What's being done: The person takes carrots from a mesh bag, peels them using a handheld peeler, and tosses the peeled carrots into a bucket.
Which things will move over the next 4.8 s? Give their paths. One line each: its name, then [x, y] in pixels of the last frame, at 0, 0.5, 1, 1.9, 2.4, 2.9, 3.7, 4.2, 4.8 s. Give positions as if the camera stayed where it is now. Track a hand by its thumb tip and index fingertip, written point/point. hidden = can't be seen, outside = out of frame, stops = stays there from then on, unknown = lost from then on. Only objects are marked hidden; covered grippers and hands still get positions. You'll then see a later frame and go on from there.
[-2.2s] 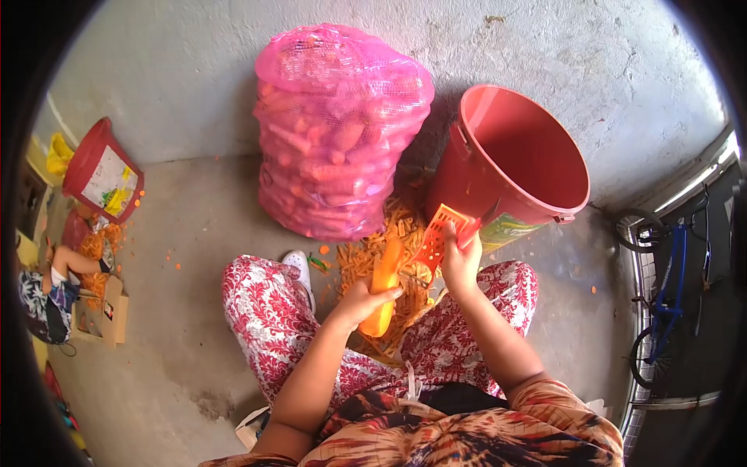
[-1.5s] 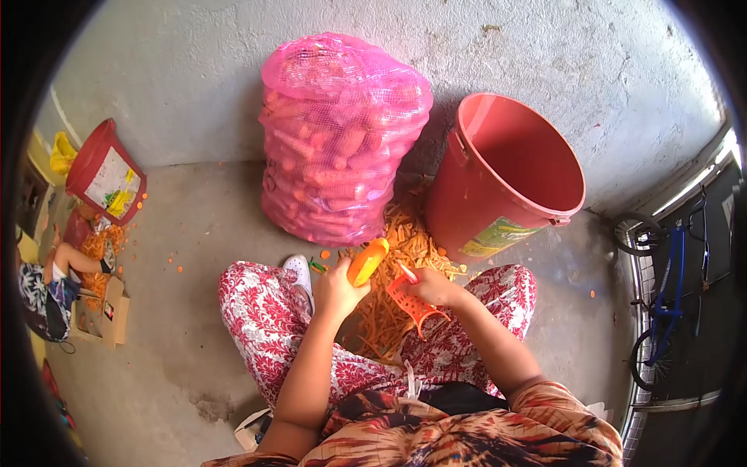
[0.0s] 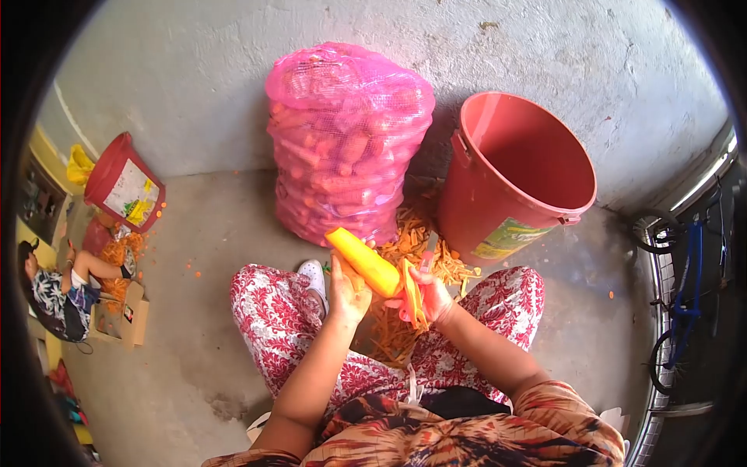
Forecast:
large peeled carrot: [365, 263] [401, 288] [371, 267] [370, 268] [372, 272] [374, 275] [382, 286] [414, 258] hidden
orange plastic peeler-grater: [413, 297] [435, 268] [420, 299] [415, 317] [414, 318] [413, 320] [411, 312] [419, 330] [419, 312]
small red-handled knife: [426, 263] [461, 238] [419, 271] [401, 279] [400, 281] [400, 282] [397, 296] [395, 304] [408, 274]
left hand: [332, 254]/[358, 241] [392, 298]/[404, 293] [375, 286]/[354, 262] [367, 284]/[356, 262] [367, 291]/[359, 267] [369, 294]/[360, 270] [386, 307]/[387, 289] [415, 232]/[420, 255] [416, 201]/[412, 207]
right hand: [417, 265]/[392, 277] [441, 245]/[419, 248] [412, 285]/[413, 284] [404, 295]/[412, 299] [399, 299]/[406, 304] [402, 303]/[402, 306] [402, 292]/[406, 297] [404, 320]/[410, 320] [415, 288]/[422, 290]

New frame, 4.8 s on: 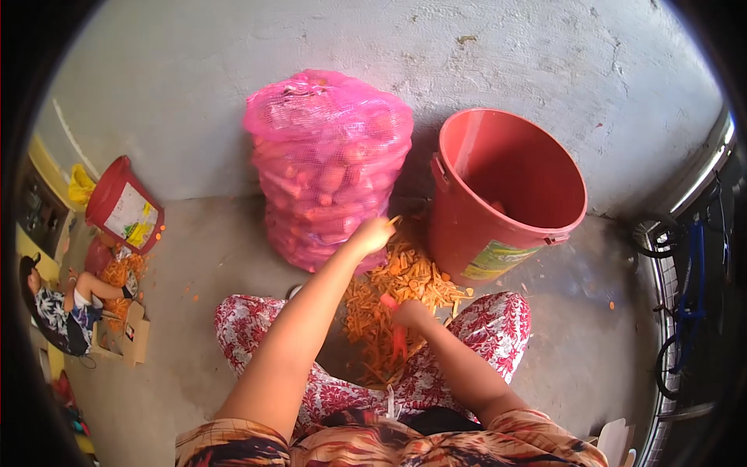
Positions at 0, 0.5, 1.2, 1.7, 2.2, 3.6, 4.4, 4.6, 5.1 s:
short carrot: hidden hidden hidden hidden hidden hidden [286, 173] [308, 228] [327, 299]
orange plastic peeler-grater: [399, 339] [402, 301] [375, 291] [371, 287] [371, 293] [374, 296] [376, 295] [388, 298] [406, 298]
small red-handled knife: [388, 301] [410, 257] [379, 262] [372, 260] [369, 266] [370, 270] [396, 258] [411, 261] [435, 265]
left hand: [392, 230]/[389, 235] [345, 250]/[336, 232] [290, 136]/[288, 137] [296, 125]/[298, 130] [311, 115]/[311, 116] [310, 117]/[311, 119] [279, 178]/[281, 161] [321, 237]/[307, 214] [323, 303]/[330, 280]
right hand: [394, 315]/[402, 317] [410, 276]/[415, 278] [381, 273]/[385, 274] [376, 271]/[377, 269] [377, 279]/[380, 278] [379, 282]/[382, 281] [381, 268]/[381, 274] [395, 272]/[392, 277] [417, 274]/[413, 276]

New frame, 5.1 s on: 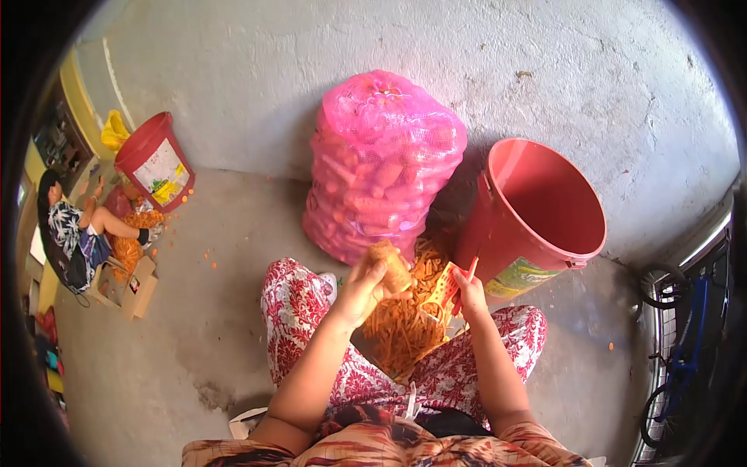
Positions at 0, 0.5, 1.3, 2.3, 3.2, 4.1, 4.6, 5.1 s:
short carrot: [391, 267] [380, 288] [389, 296] [386, 293] [386, 293] [385, 298] [379, 303] [387, 306]
orange plastic peeler-grater: [441, 292] [422, 337] [439, 314] [422, 330] [417, 335] [427, 321] [421, 324] [413, 306]
small red-handled knife: [473, 265] [411, 305] [440, 275] [414, 299] [406, 305] [425, 283] [420, 289] [438, 269]
left hand: [390, 268]/[395, 252] [392, 306]/[389, 296] [401, 314]/[398, 304] [397, 305]/[393, 294] [395, 302]/[390, 286] [396, 309]/[392, 298] [371, 286]/[380, 288] [382, 284]/[394, 286]
right hand: [456, 271]/[450, 273] [419, 320]/[413, 316] [439, 290]/[442, 296] [416, 314]/[412, 312] [413, 318]/[410, 316] [424, 296]/[431, 302] [417, 301]/[420, 304] [421, 274]/[416, 281]

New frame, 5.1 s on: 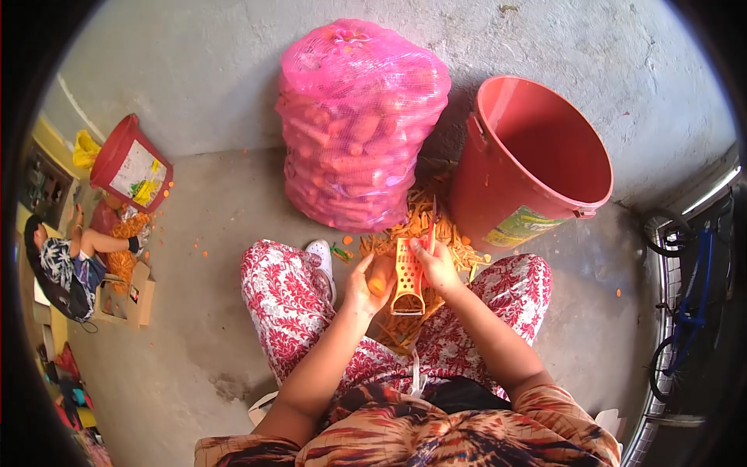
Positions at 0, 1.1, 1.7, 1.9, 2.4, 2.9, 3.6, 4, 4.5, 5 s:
short carrot: [379, 277] [381, 281] [382, 283] [380, 278] [385, 288] [382, 289] [383, 281] [386, 286] [381, 281] [385, 293]
orange plastic peeler-grater: [407, 276] [417, 216] [404, 235] [430, 213] [438, 209] [397, 254] [398, 258] [438, 216] [398, 262] [449, 212]
small red-handled knife: [432, 231] [446, 187] [436, 206] [464, 190] [470, 190] [431, 226] [432, 225] [471, 201] [430, 230] [481, 193]
left hand: [371, 253]/[384, 253] [372, 256]/[394, 266] [377, 261]/[394, 268] [378, 258]/[394, 266] [379, 263]/[396, 275] [380, 261]/[396, 267] [374, 257]/[396, 261] [379, 261]/[397, 273] [372, 256]/[393, 256] [376, 260]/[399, 280]
right hand: [412, 240]/[408, 247] [435, 196]/[434, 193] [419, 208]/[418, 209] [444, 193]/[440, 196] [456, 190]/[454, 190] [409, 226]/[408, 227] [409, 226]/[408, 229] [453, 197]/[453, 196] [406, 231]/[410, 238] [467, 195]/[462, 198]

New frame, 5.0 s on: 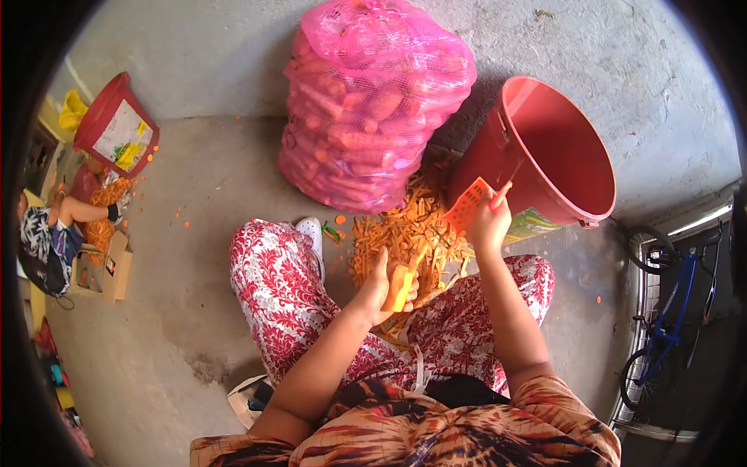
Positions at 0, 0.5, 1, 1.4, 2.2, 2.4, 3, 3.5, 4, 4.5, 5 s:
short carrot: [398, 287] [393, 276] [399, 288] [393, 281] [398, 285] [394, 279] [392, 276] [391, 278] [399, 288] [395, 277] [387, 273]
orange plastic peeler-grater: [467, 207] [412, 255] [418, 250] [467, 203] [449, 215] [455, 218] [412, 256] [414, 259] [460, 206] [438, 239] [455, 241]
small red-handled knife: [503, 191] [452, 224] [452, 222] [505, 189] [483, 197] [492, 199] [456, 231] [463, 242] [499, 196] [483, 219] [495, 215]
left hand: [390, 251]/[414, 274] [388, 247]/[407, 250] [399, 253]/[415, 265] [393, 253]/[410, 268] [400, 260]/[411, 282] [393, 252]/[410, 267] [391, 252]/[408, 252] [393, 253]/[407, 251] [401, 263]/[412, 276] [385, 250]/[405, 258] [373, 255]/[382, 256]
right hand: [488, 191]/[482, 194] [427, 224]/[423, 228] [433, 220]/[435, 226] [487, 184]/[479, 186] [470, 198]/[462, 192] [474, 197]/[467, 199] [430, 224]/[427, 237] [431, 231]/[432, 241] [477, 187]/[471, 191] [461, 211]/[452, 209] [477, 211]/[466, 209]

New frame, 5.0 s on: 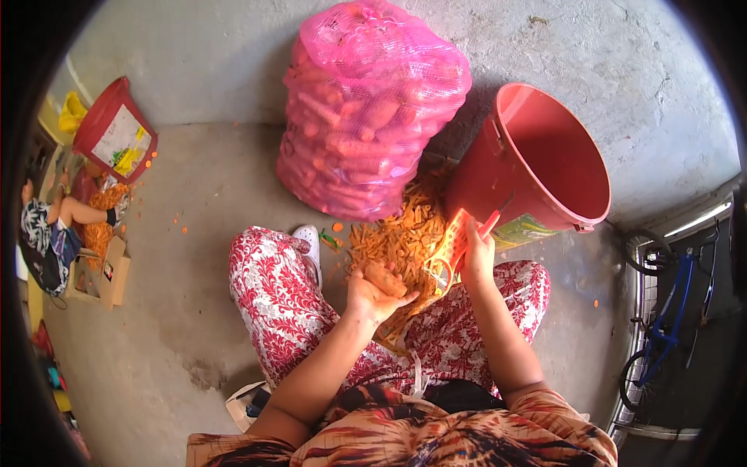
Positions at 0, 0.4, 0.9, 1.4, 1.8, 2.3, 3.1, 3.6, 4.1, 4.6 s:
short carrot: [384, 279] [393, 275] [384, 271] [394, 283] [395, 284] [398, 284] [394, 281] [398, 286] [390, 283] [393, 288]
orange plastic peeler-grater: [451, 248] [440, 252] [416, 252] [412, 255] [417, 255] [434, 232] [440, 231] [431, 238] [420, 250] [407, 260]
small red-handled knife: [490, 222] [483, 222] [460, 222] [455, 229] [461, 233] [474, 212] [481, 211] [467, 212] [465, 226] [449, 231]
left hand: [370, 262]/[380, 263] [382, 261]/[390, 259] [373, 252]/[397, 260] [390, 255]/[407, 254] [390, 258]/[405, 257] [394, 261]/[410, 265] [390, 262]/[402, 269] [381, 251]/[411, 276] [388, 257]/[407, 274] [387, 259]/[407, 267]
right hand: [473, 218]/[462, 216] [462, 221]/[452, 224] [436, 222]/[428, 224] [433, 225]/[425, 226] [439, 229]/[433, 232] [455, 209]/[454, 209] [461, 208]/[457, 210] [451, 213]/[450, 220] [443, 219]/[436, 225] [426, 227]/[423, 237]

